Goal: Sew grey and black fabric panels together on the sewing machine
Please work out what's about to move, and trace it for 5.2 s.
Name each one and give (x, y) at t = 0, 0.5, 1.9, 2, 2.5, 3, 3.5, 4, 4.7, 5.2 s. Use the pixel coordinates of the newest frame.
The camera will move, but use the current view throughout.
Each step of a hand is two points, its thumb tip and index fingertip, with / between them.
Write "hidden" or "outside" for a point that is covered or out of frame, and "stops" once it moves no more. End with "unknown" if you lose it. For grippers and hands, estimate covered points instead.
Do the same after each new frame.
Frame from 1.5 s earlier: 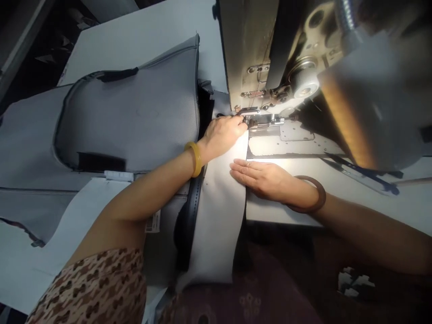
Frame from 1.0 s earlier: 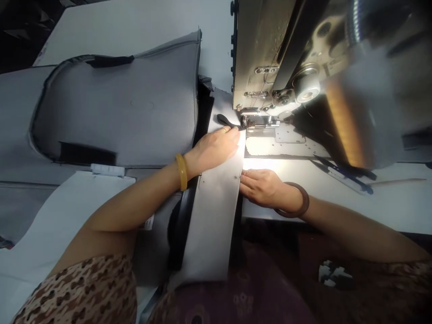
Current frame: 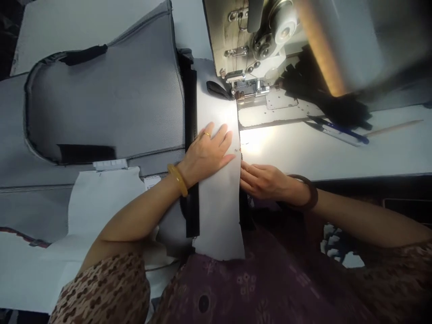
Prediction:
grey and black fabric panel assembly: (128, 148) (132, 145) (131, 114) (128, 112) (137, 115) (138, 124) (133, 130) (131, 134) (133, 124) (126, 119)
left hand: (233, 155)/(233, 134) (230, 151)/(233, 132) (232, 121)/(228, 111) (231, 119)/(226, 111) (219, 116)/(226, 115) (233, 140)/(229, 134) (231, 147)/(228, 131) (231, 151)/(230, 134) (241, 172)/(233, 142) (240, 161)/(233, 137)
right hand: (244, 177)/(239, 175) (244, 181)/(236, 179) (246, 142)/(231, 141) (245, 141)/(229, 139) (250, 145)/(247, 151) (238, 165)/(233, 168) (232, 192)/(223, 181) (245, 171)/(244, 166) (255, 186)/(252, 189) (256, 187)/(247, 186)

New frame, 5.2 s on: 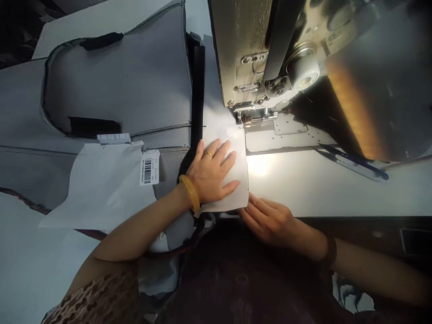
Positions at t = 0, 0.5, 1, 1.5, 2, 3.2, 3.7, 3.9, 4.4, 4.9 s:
grey and black fabric panel assembly: (128, 126) (130, 119) (130, 115) (132, 112) (145, 109) (126, 116) (121, 121) (118, 121) (112, 122) (109, 124)
short black webbing strap: hidden hidden hidden hidden hidden hidden hidden hidden (251, 134) (231, 140)
left hand: (237, 181)/(235, 153) (239, 168)/(236, 142) (238, 152)/(233, 134) (234, 141)/(226, 130) (238, 161)/(246, 149) (243, 158)/(242, 156) (230, 158)/(234, 160) (234, 157)/(237, 159) (240, 157)/(240, 158) unknown
right hand: (247, 213)/(239, 208) (255, 194)/(243, 192) (256, 173)/(244, 174) (252, 159)/(244, 159) (256, 158)/(250, 165) (250, 167)/(250, 169) (326, 112)/(329, 124) (328, 109)/(327, 122) (257, 162)/(248, 161) (247, 154)/(255, 161)

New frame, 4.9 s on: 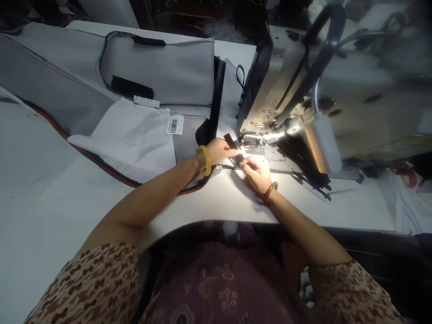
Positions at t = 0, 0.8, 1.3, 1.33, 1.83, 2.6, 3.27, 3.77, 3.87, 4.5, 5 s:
grey and black fabric panel assembly: (155, 98) (152, 99) (167, 99) (167, 99) (182, 102) (183, 103) (184, 103) (190, 105) (189, 104) (182, 102) (174, 99)
short black webbing strap: (234, 148) (236, 149) (231, 135) (231, 136) (228, 138) stops
right hand: (240, 162)/(243, 169) (238, 162)/(246, 165) (235, 177)/(232, 175) (235, 177)/(232, 176) (234, 175)/(233, 178) (245, 164)/(239, 165) (244, 164)/(236, 168) (242, 163)/(237, 167) (242, 162)/(237, 166) (242, 165)/(238, 167) (242, 165)/(237, 163)

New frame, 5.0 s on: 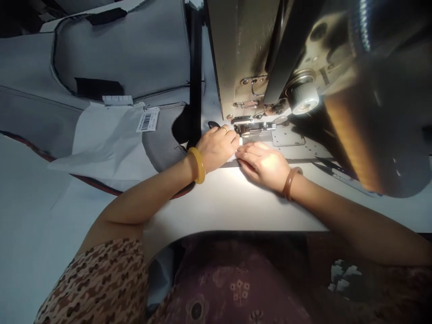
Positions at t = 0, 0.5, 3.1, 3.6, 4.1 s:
grey and black fabric panel assembly: (130, 92) (126, 96) (119, 105) (105, 106) (57, 225)
short black webbing strap: (215, 125) (223, 124) (224, 114) (225, 111) (200, 136)
left hand: (236, 143)/(235, 139) (232, 158)/(230, 149) unknown
right hand: (240, 159)/(235, 156) (243, 158)/(235, 152) (253, 159)/(242, 153) (218, 170)/(207, 145) (213, 187)/(210, 170)

